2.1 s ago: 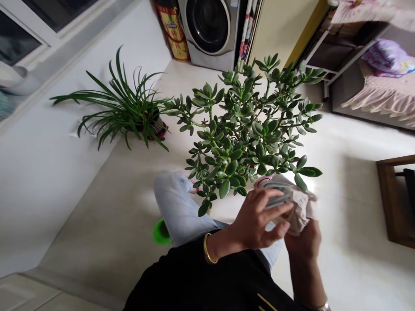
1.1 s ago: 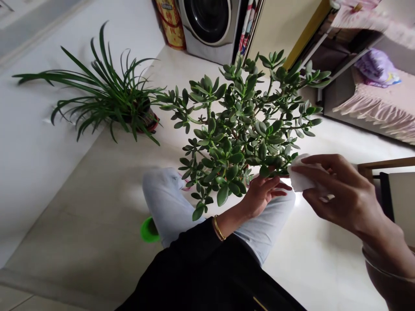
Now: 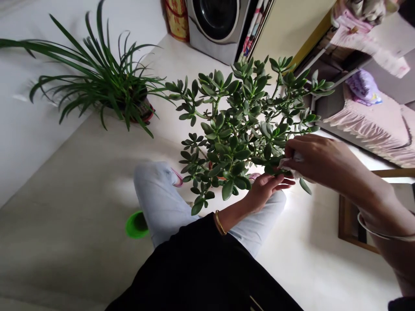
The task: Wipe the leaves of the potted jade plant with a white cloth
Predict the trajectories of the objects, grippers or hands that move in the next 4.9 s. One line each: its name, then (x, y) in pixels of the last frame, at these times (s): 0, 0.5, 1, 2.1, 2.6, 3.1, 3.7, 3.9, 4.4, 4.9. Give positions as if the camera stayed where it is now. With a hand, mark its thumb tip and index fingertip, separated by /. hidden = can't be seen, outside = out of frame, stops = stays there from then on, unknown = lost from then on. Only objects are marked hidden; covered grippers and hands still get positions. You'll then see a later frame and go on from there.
white cloth: (290, 165) (291, 161) (292, 162) (308, 158) (312, 164) (316, 169) (310, 166) (313, 158) (304, 169) (301, 167)
left hand: (286, 174)/(290, 179) (287, 172)/(289, 174) (287, 172)/(289, 173) (285, 172)/(288, 171) (286, 169)/(287, 174) (286, 170)/(289, 178) (286, 171)/(288, 175) stops
right hand: (286, 158)/(289, 159) (285, 151)/(284, 153) (283, 152)/(288, 155) (289, 150)/(291, 152) unknown

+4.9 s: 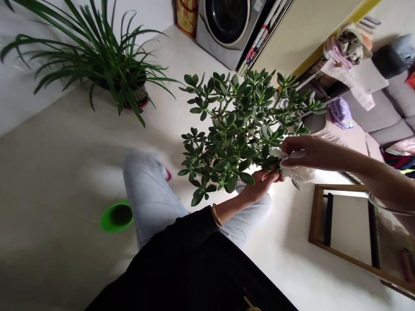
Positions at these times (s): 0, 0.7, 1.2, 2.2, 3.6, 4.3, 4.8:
white cloth: (296, 169) (359, 190) (310, 168) (297, 152) (309, 169) (317, 173) (303, 152)
left hand: (279, 173)/(283, 176) (279, 176)/(278, 174) (290, 181)/(286, 174) (292, 180)/(284, 185) (289, 180)/(276, 163) (290, 180)/(274, 161) (293, 182)/(282, 165)
right hand: (281, 163)/(288, 158) (376, 170)/(359, 174) (315, 163)/(297, 165) (289, 156)/(291, 158) (314, 159)/(310, 155) (331, 164)/(316, 166) (304, 154)/(305, 167)

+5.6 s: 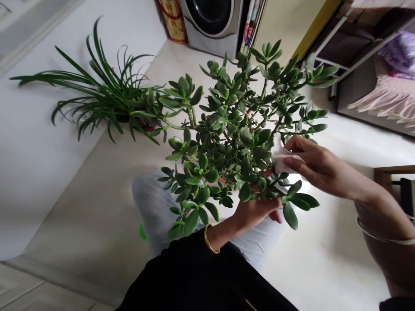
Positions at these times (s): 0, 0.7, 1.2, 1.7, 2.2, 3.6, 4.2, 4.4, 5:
white cloth: (284, 158) (290, 162) (294, 151) (291, 165) (295, 158) (303, 174) (298, 177) stops
left hand: (297, 203)/(284, 174) (292, 200)/(286, 188) (291, 199)/(276, 169) (294, 202)/(281, 171) (294, 202)/(286, 179) (293, 205)/(285, 180) (289, 207)/(283, 181) (288, 207)/(282, 176) (287, 205)/(275, 173)
right hand: (287, 165)/(278, 174) (291, 161)/(282, 171) (299, 156)/(300, 169) (293, 177)/(280, 161) (305, 161)/(294, 158) (317, 173)/(298, 170) unknown

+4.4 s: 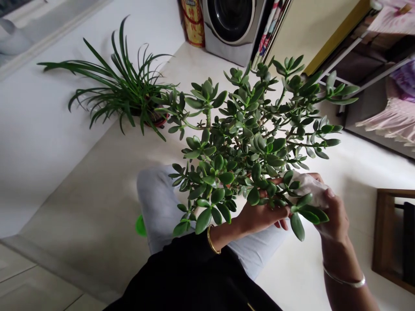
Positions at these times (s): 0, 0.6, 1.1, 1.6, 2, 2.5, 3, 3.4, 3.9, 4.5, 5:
white cloth: (309, 188) (309, 186) (312, 188) (307, 191) (308, 191) (313, 196) (352, 209) (359, 248) (305, 223) (257, 201) (254, 199)
left hand: (299, 216)/(292, 185) (297, 215)/(285, 181) (296, 214)/(283, 179) (296, 211)/(291, 184) (296, 211)/(290, 181) (295, 214)/(288, 182) (289, 211)/(283, 181) (261, 216)/(266, 201) (245, 188)/(251, 176) (244, 187)/(257, 179) (244, 186)/(261, 180)
right hand: (327, 188)/(301, 184) (327, 186)/(305, 183) (328, 185)/(304, 180) (321, 193)/(299, 189) (328, 198)/(303, 186) (336, 195)/(306, 183) (393, 209)/(354, 195) (414, 250)/(381, 234) unknown

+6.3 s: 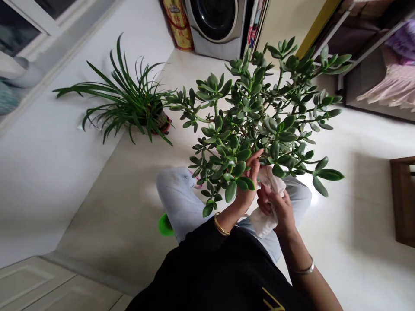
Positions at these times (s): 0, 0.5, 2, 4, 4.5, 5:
white cloth: (268, 197) (269, 202) (291, 181) (273, 175) hidden hidden
left hand: (256, 161)/(262, 153) (263, 162)/(272, 159) (284, 177)/(266, 149) (270, 168)/(272, 155) (269, 158)/(273, 152) (272, 159)/(277, 152)
right hand: (265, 186)/(266, 196) (271, 179)/(272, 191) (287, 184)/(282, 204) (254, 186)/(269, 208) unknown

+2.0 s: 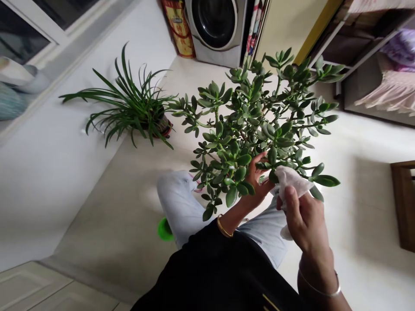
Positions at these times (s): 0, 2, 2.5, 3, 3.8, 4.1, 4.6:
white cloth: (290, 186) (272, 180) hidden hidden (285, 150) (287, 145) (281, 151)
left hand: (284, 181)/(266, 154) (270, 173)/(271, 160) (269, 163)/(272, 157) (271, 164)/(276, 156) (270, 161)/(275, 154) (274, 170)/(275, 154) (278, 170)/(274, 154)
right hand: (286, 188)/(281, 208) (254, 190)/(268, 212) unknown

